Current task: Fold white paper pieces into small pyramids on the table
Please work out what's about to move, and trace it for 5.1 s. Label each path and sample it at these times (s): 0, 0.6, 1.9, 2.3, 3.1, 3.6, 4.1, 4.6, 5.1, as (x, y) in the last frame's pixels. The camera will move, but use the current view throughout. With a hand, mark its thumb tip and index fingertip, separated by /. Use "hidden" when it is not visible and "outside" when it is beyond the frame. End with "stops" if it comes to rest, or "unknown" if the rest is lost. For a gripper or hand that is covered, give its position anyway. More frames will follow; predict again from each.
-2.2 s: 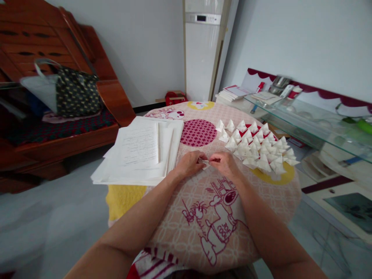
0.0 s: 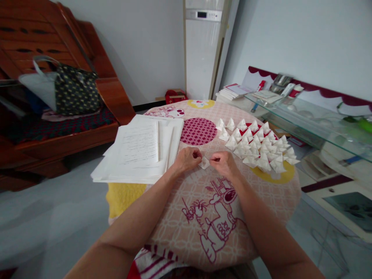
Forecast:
left hand: (198, 159)/(201, 160) (196, 162)/(204, 161) (192, 164)/(203, 161) (193, 162)/(197, 162) (198, 162)/(199, 166) stops
right hand: (212, 162)/(211, 166) (217, 163)/(216, 166) (208, 164)/(202, 166) (209, 163)/(204, 167) (215, 162)/(207, 160) (215, 162)/(208, 158) (215, 160)/(208, 155) (215, 158)/(211, 159) (214, 158)/(207, 154)

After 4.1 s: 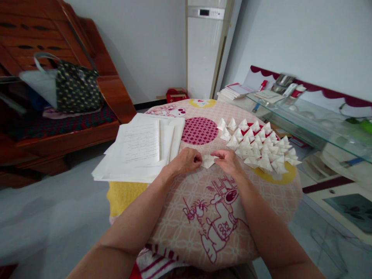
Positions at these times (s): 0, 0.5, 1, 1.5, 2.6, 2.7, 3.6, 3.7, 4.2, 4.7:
small folded white paper pyramid: (208, 161) (208, 161) (208, 160) (207, 160) (282, 166) (296, 168) (290, 169) (291, 168) (295, 173) (295, 173)
left hand: (199, 162)/(201, 165) (197, 163)/(202, 165) (197, 162)/(201, 163) (197, 142)/(198, 144) (194, 151)/(196, 147) stops
right hand: (215, 160)/(209, 155) (216, 158)/(212, 159) (215, 157)/(208, 154) (215, 162)/(210, 149) (287, 166)/(285, 165) (303, 173)/(300, 172) (297, 171)/(293, 172) (298, 171)/(293, 172) (256, 164)/(253, 168) (200, 162)/(204, 169)

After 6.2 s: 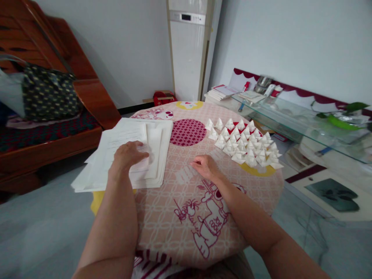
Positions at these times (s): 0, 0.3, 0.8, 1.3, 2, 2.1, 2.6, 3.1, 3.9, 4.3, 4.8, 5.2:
white paper sheet with writing: (125, 142) (125, 142) (125, 142) (125, 142) (125, 142) (125, 142) (125, 142) (125, 142) (122, 149) (122, 149) (125, 152) (125, 151)
left hand: (147, 154)/(142, 146) (147, 154)/(141, 147) (147, 167)/(148, 145) (149, 166)/(149, 145) (147, 160)/(150, 148) (147, 163)/(150, 147) (144, 164)/(143, 152) (143, 163)/(146, 161) (142, 163)/(143, 160) (141, 164)/(144, 163) (145, 167)/(148, 167) (153, 166)/(150, 159)

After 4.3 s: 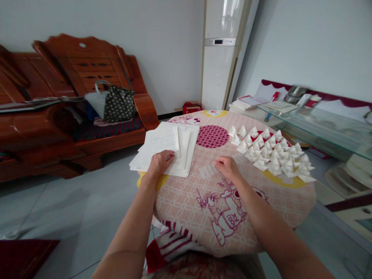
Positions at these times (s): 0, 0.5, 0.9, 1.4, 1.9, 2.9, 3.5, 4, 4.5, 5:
white paper sheet with writing: (162, 143) (165, 145) (164, 145) (164, 145) (165, 144) (166, 143) (203, 154) (220, 175) (217, 170) (216, 172)
left hand: (172, 157)/(174, 157) (176, 159)/(178, 160) (182, 160)/(180, 154) (183, 160)/(180, 154) (183, 160)/(180, 154) (178, 155)/(178, 155) (221, 172)/(220, 174) (204, 148)/(211, 166) (204, 169)/(202, 166) (199, 170)/(199, 163)
right hand: (214, 163)/(221, 169) (214, 162)/(221, 169) (214, 163)/(222, 168) (214, 163)/(221, 169) (186, 158)/(186, 158) (185, 159)/(186, 161) (223, 171)/(215, 171) (238, 180)/(240, 184) (233, 172)/(235, 176) (231, 172)/(228, 168)

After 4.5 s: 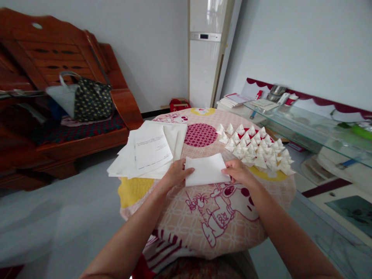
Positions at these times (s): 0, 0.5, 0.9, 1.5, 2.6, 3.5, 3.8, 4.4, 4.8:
left hand: (193, 169)/(191, 167) (188, 171)/(188, 163) (188, 173)/(189, 168) (189, 173)/(190, 169) (190, 170)/(199, 167) (204, 183)/(208, 171) (203, 184)/(208, 172) (204, 182)/(209, 170) (208, 182)/(209, 166)
right hand: (223, 171)/(224, 174) (220, 171)/(218, 167) (220, 171)/(218, 169) (220, 170)/(218, 169) (220, 170)/(217, 167) (211, 173)/(208, 176) (209, 182)/(208, 183) (232, 177)/(230, 179) (213, 179)/(212, 180)

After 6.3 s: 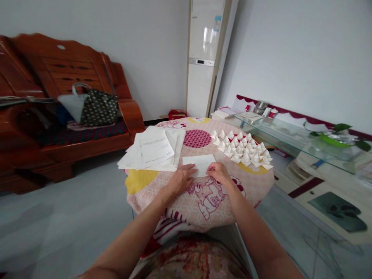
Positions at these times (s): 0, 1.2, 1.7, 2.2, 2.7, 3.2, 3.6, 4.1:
white paper sheet with writing: (199, 165) (200, 165) (202, 153) (201, 160) (200, 161) stops
left hand: (190, 179)/(198, 171) (189, 176)/(193, 176) (193, 161)/(200, 163) unknown
right hand: (208, 173)/(207, 174) (208, 172)/(208, 173) (215, 161)/(215, 159) (214, 160)/(216, 152) (206, 160)/(209, 148) (205, 161)/(207, 149) stops

